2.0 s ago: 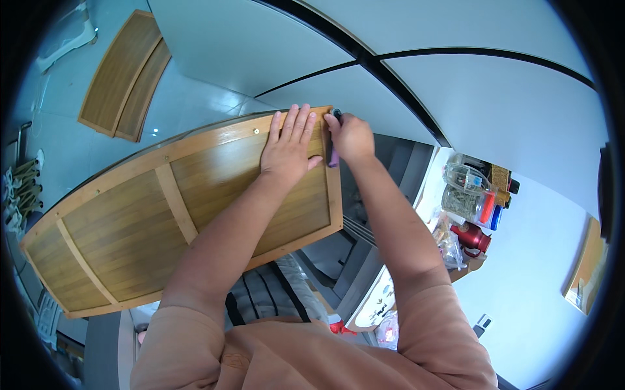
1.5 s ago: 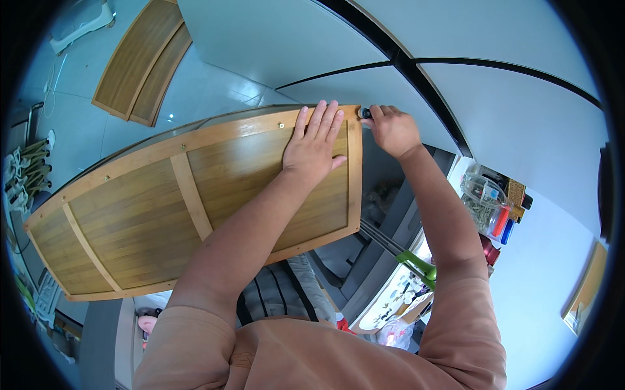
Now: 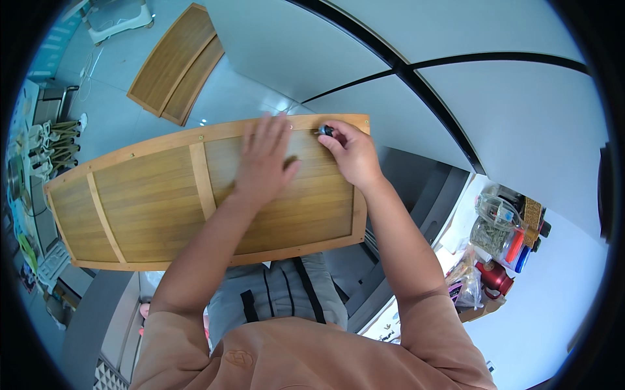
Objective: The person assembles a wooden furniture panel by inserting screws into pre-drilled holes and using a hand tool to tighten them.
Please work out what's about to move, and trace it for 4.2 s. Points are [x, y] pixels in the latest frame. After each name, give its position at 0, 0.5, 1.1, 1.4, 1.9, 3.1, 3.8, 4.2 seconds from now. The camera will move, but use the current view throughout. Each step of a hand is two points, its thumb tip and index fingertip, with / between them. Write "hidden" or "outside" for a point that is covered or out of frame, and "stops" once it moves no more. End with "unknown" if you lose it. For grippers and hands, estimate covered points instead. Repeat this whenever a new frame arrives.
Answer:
purple and black ratchet screwdriver: [334, 136] [319, 127] [315, 126] [313, 126] [310, 151] [320, 123] [318, 120] [325, 103]
left hand: [298, 164]/[288, 122] [282, 159]/[268, 118] [286, 157]/[273, 115] stops
right hand: [324, 138]/[328, 129] [307, 133]/[310, 118] [316, 131]/[305, 117] [308, 132]/[304, 117] [299, 128]/[316, 132] [317, 130]/[313, 114] [308, 130]/[322, 128] [304, 124]/[311, 111]

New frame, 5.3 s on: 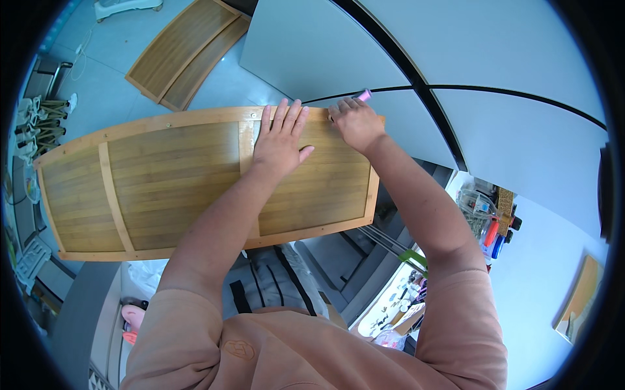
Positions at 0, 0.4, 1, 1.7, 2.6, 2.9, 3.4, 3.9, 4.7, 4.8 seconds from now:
purple and black ratchet screwdriver: [352, 104] [338, 119] [339, 120] [340, 121] [352, 113] [322, 146] [334, 143] [351, 107] [349, 115] [335, 122]
right hand: [327, 117]/[342, 116] [329, 118]/[339, 119] [328, 125]/[335, 118] [338, 127]/[345, 122] [334, 125]/[341, 118] [322, 119]/[330, 135] [322, 119]/[334, 129] [334, 121]/[337, 116] [333, 126]/[336, 119] [325, 124]/[334, 125]

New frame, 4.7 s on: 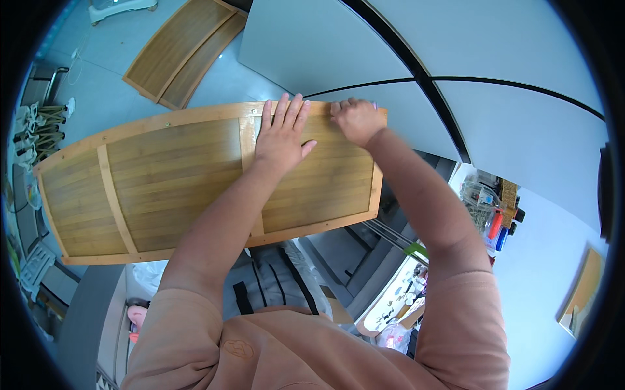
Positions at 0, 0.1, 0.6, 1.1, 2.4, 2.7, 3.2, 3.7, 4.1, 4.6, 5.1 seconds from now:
purple and black ratchet screwdriver: [353, 108] [340, 116] [350, 94] [341, 120] [338, 122] [357, 105] [336, 123] [349, 99] [340, 114] [332, 138] [350, 108]
right hand: [338, 120]/[341, 113] [330, 118]/[339, 119] [339, 117]/[339, 111] [327, 115]/[341, 122] [323, 117]/[335, 120] [336, 118]/[342, 112] [326, 113]/[338, 122] [346, 109]/[337, 103] [334, 123]/[341, 114] [327, 111]/[338, 124] [340, 123]/[344, 111]

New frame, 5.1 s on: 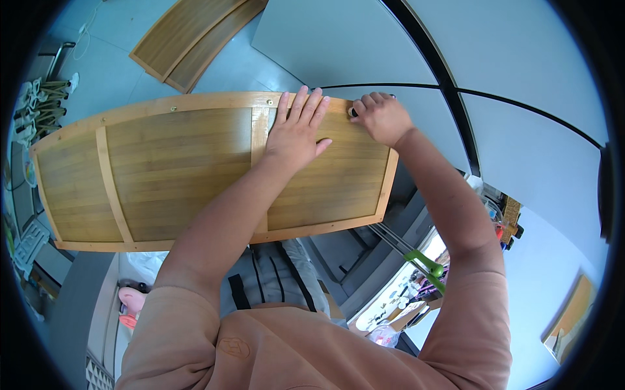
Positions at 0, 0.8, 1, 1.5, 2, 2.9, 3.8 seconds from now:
purple and black ratchet screwdriver: [367, 106] [368, 117] [372, 117] [365, 138] [372, 119] [360, 121] [361, 144]
left hand: [328, 140]/[324, 99] [328, 146]/[331, 101] [329, 149]/[335, 104] [329, 153]/[335, 106] unknown
right hand: [355, 121]/[360, 109] [365, 124]/[368, 111] [368, 124]/[369, 108] [354, 121]/[369, 132] [365, 124]/[375, 112] [354, 123]/[364, 117] [356, 133]/[363, 121]

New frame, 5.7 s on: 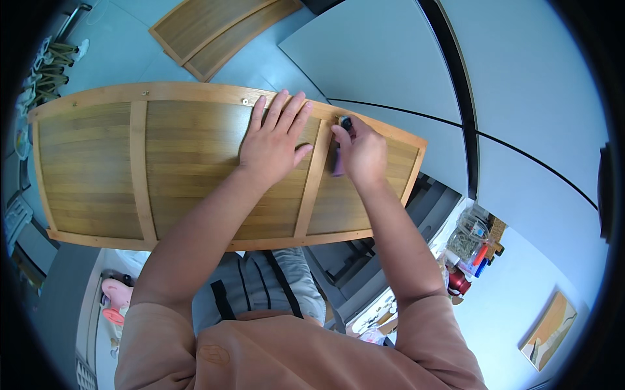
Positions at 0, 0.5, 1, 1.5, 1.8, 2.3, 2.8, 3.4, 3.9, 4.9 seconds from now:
purple and black ratchet screwdriver: [340, 147] [323, 147] [366, 104] [345, 123] [343, 119] [338, 116] [365, 106] [363, 108] [360, 99] [358, 105]
right hand: [336, 130]/[346, 125] [328, 119]/[334, 128] [346, 120]/[338, 103] [335, 120]/[346, 121] [334, 123]/[344, 123] [330, 123]/[337, 120] [337, 117]/[344, 108] [342, 120]/[344, 110] [335, 120]/[340, 107] [340, 117]/[340, 106]

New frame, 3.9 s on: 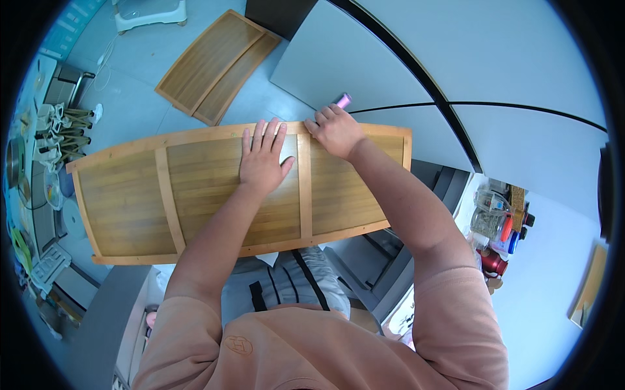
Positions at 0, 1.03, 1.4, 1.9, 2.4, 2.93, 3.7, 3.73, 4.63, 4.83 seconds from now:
purple and black ratchet screwdriver: [331, 110] [333, 116] [310, 154] [304, 154] [314, 153] [318, 150] [312, 153] [312, 154] [328, 130] [317, 144]
right hand: [315, 134]/[316, 122] [321, 131]/[319, 121] [302, 129]/[315, 134] [303, 123]/[312, 139] [301, 129]/[310, 136] [303, 134]/[315, 135] [305, 124]/[316, 136] [304, 126]/[316, 138] [330, 141]/[332, 127] [313, 148]/[325, 129]

